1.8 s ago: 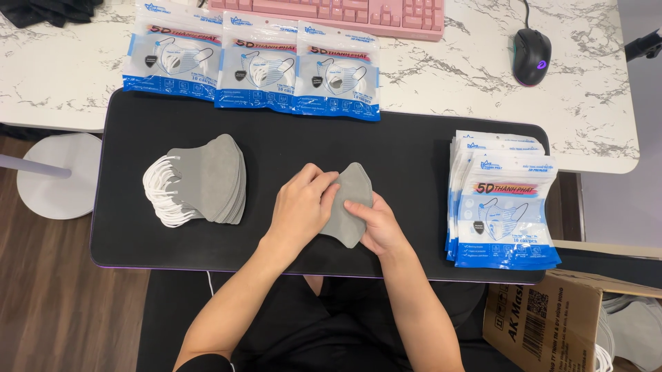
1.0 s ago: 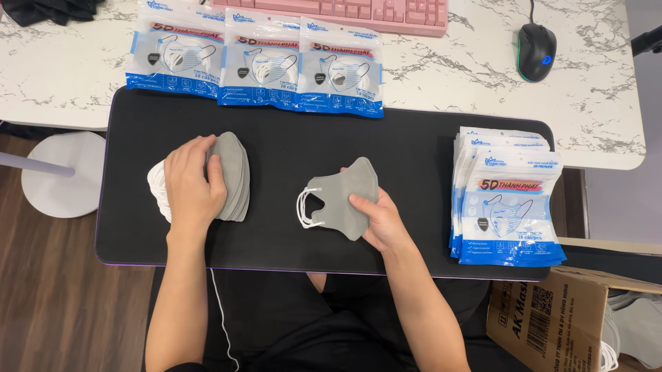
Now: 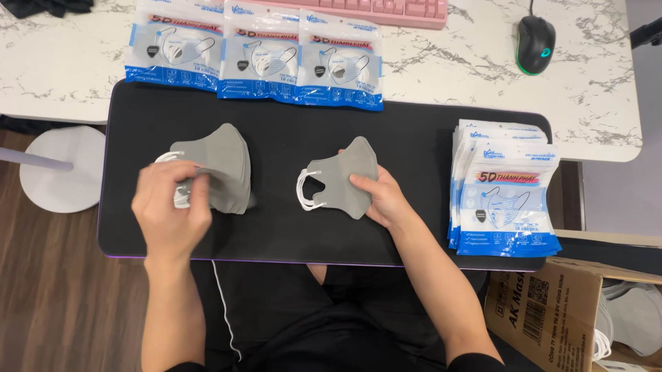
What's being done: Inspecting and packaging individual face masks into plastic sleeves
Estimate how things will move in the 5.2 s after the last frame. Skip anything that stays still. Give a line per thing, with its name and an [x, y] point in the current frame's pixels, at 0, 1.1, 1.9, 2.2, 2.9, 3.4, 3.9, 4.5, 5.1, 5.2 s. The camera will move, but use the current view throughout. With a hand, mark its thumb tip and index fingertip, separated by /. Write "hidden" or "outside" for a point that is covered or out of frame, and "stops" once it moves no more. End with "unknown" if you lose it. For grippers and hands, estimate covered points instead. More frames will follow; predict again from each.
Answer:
bunch of grey face masks: [342, 179] [356, 178] [345, 178] [344, 176] [346, 178] [357, 176] [359, 177] [358, 178] [347, 177] [347, 177]
grey face mask: [212, 184] [358, 178] hidden hidden hidden hidden hidden hidden hidden hidden
grey face mask: hidden [220, 163] [220, 163] [220, 163] [221, 165] [348, 181] [361, 177] [360, 178] hidden hidden
left hand: [208, 169]/[203, 176] [347, 158]/[346, 147] [216, 145]/[212, 132] [214, 145]/[210, 131] [204, 151]/[197, 158] [341, 165]/[339, 152] [346, 157]/[346, 148] [349, 160]/[347, 149] [199, 143]/[203, 131] [206, 144]/[208, 133]
right hand: [348, 173]/[344, 159] [351, 177]/[346, 161] [347, 172]/[345, 157] [347, 171]/[346, 157] [348, 172]/[346, 157] [354, 175]/[350, 166] [362, 167]/[351, 157] [352, 173]/[350, 160] [350, 168]/[349, 159] [350, 168]/[350, 158]

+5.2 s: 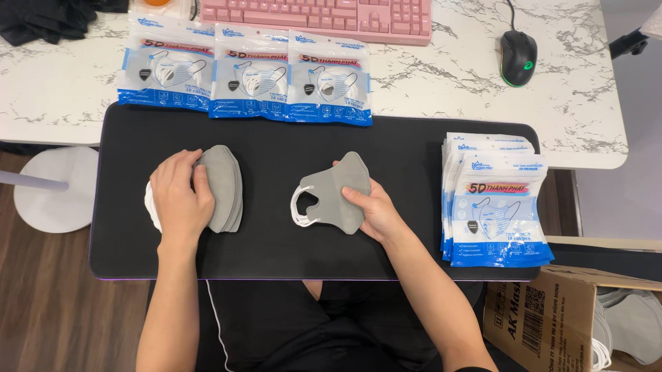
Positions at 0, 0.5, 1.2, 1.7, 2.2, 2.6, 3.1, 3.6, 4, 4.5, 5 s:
bunch of grey face masks: [336, 193] [334, 194] [336, 194] [353, 178] [349, 193] [349, 193] [336, 194] [337, 194] [336, 194] [353, 183] [350, 193]
grey face mask: [217, 186] [212, 185] [212, 191] [325, 204] [350, 194] [350, 194] hidden hidden hidden hidden hidden
grey face mask: hidden hidden hidden [210, 191] [210, 191] [210, 191] [210, 191] [210, 191] [212, 192] [324, 209] [352, 194]
left hand: [196, 164]/[198, 153] [209, 163]/[203, 154] [199, 169]/[189, 171] [305, 191]/[306, 174] [336, 177]/[335, 168] [335, 178]/[335, 168] [207, 165]/[206, 156] [206, 163]/[201, 156] [200, 170]/[192, 176] [316, 189]/[313, 170] [341, 174]/[338, 166]
right hand: [339, 184]/[338, 174] [338, 184]/[336, 174] [339, 185]/[337, 174] [343, 187]/[340, 177] [366, 168]/[339, 166] [345, 188]/[341, 174] [343, 184]/[339, 173] [342, 184]/[339, 173] [342, 184]/[339, 173] [342, 186]/[338, 174] [372, 166]/[343, 165]

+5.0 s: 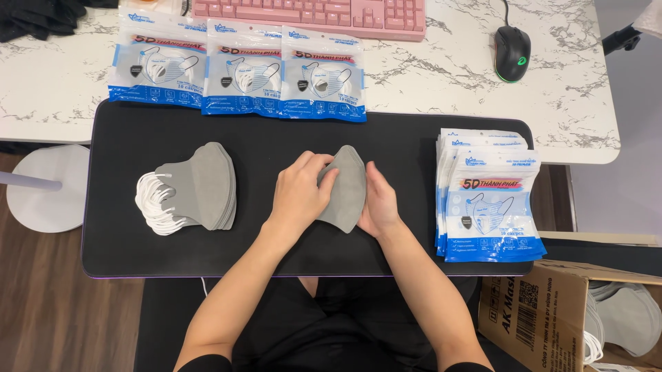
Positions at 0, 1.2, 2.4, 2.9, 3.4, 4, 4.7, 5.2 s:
bunch of grey face masks: [343, 189] [330, 191] [331, 191] [346, 181] [342, 191] [339, 190] [330, 191] [329, 192]
grey face mask: [197, 187] [197, 187] [192, 189] [323, 201] [343, 190] [339, 191] hidden hidden
left hand: [334, 170]/[331, 161] [202, 162]/[199, 151] [166, 171]/[162, 171] [315, 179]/[313, 168] [332, 169]/[327, 165] [324, 168]/[317, 163] [198, 154]/[200, 151] [192, 153]/[188, 154]
right hand: [364, 162]/[336, 161] [333, 183]/[332, 168] [336, 186]/[330, 165] [338, 187]/[335, 174] [357, 169]/[334, 165] [335, 186]/[333, 171] stops

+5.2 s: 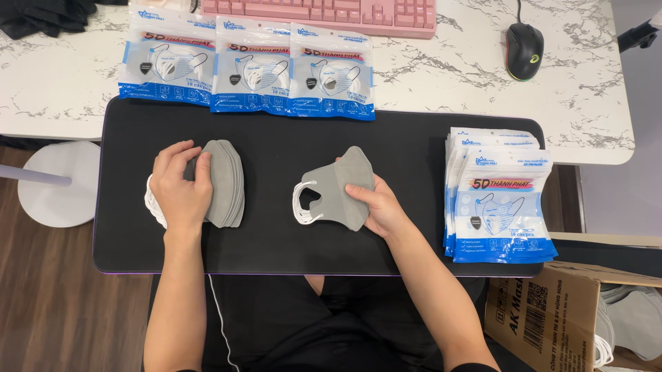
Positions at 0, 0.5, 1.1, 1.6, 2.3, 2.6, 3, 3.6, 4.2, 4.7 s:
bunch of grey face masks: [339, 190] [340, 188] [352, 188] [353, 189] [346, 192] [341, 192] [340, 193] [340, 192] [340, 192] [352, 192]
grey face mask: [215, 182] [209, 180] [346, 198] [357, 189] [349, 193] hidden hidden hidden hidden hidden
grey face mask: hidden hidden [215, 186] [215, 186] [215, 186] [215, 186] [219, 184] [211, 185] [266, 193] [354, 193]
left hand: [203, 150]/[200, 151] [172, 156]/[175, 158] [338, 170]/[337, 164] [344, 163]/[340, 160] [330, 166]/[333, 148] [229, 156]/[224, 138] [212, 159]/[203, 148] [199, 158]/[193, 152] [242, 173]/[245, 162] [339, 167]/[340, 163]
right hand: [343, 182]/[341, 169] [346, 184]/[338, 163] [349, 186]/[344, 175] [359, 177]/[345, 166] [347, 186]/[344, 170] [346, 184]/[345, 169] [346, 186]/[344, 169] [346, 185]/[343, 168] [345, 186]/[342, 168] [369, 167]/[347, 165]

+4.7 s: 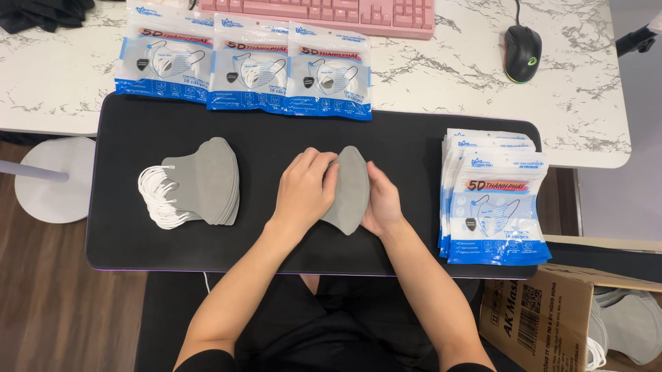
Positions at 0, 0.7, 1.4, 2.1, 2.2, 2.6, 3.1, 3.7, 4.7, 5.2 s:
bunch of grey face masks: [346, 190] [333, 191] [331, 188] [355, 193] [355, 195] [350, 198] [368, 193] [366, 219] [373, 198] [359, 211]
blue and white plastic mask sleeve: [498, 208] [498, 208] [461, 199] [293, 176] [295, 176] [290, 177] [289, 178] [304, 159] [311, 175] [330, 185]
left hand: [334, 164]/[335, 161] [432, 198]/[420, 193] [427, 179]/[425, 176] [348, 193]/[324, 174] [358, 202]/[328, 183] [320, 192]/[319, 172] [312, 195]/[310, 189] [332, 201]/[323, 183] [340, 215]/[346, 217] [350, 233]/[364, 225]
right hand: [364, 166]/[342, 164] [336, 190]/[337, 171] [334, 188]/[340, 170] [333, 192]/[328, 176] [331, 195]/[326, 181] [343, 200]/[337, 189] [373, 195]/[369, 179] [371, 218]/[371, 196] [339, 199]/[368, 189] [337, 213]/[349, 190]

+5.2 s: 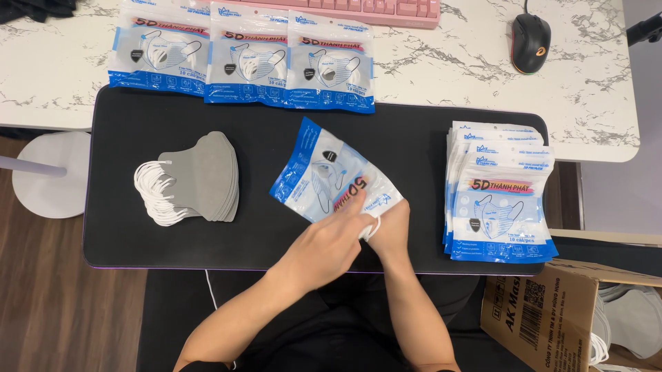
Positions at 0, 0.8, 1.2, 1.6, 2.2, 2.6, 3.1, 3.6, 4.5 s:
blue and white plastic mask sleeve: [333, 181] [333, 196] [340, 201] [354, 216] [338, 212] [337, 216] [338, 207] [335, 204] [335, 212]
left hand: [353, 230]/[368, 222] [373, 244]/[386, 232] [370, 247]/[389, 236] [337, 240]/[343, 218] [312, 196]/[304, 188] [302, 189]/[303, 180] [302, 199]/[302, 194] [305, 205]/[306, 209] [322, 223]/[324, 227]
right hand: [340, 209]/[352, 185] [358, 210]/[361, 192] [371, 202]/[374, 190] [382, 212]/[384, 187] [350, 212]/[355, 197] [377, 192]/[380, 182] [392, 191]/[396, 196] [371, 204]/[374, 209] [346, 221]/[345, 222]

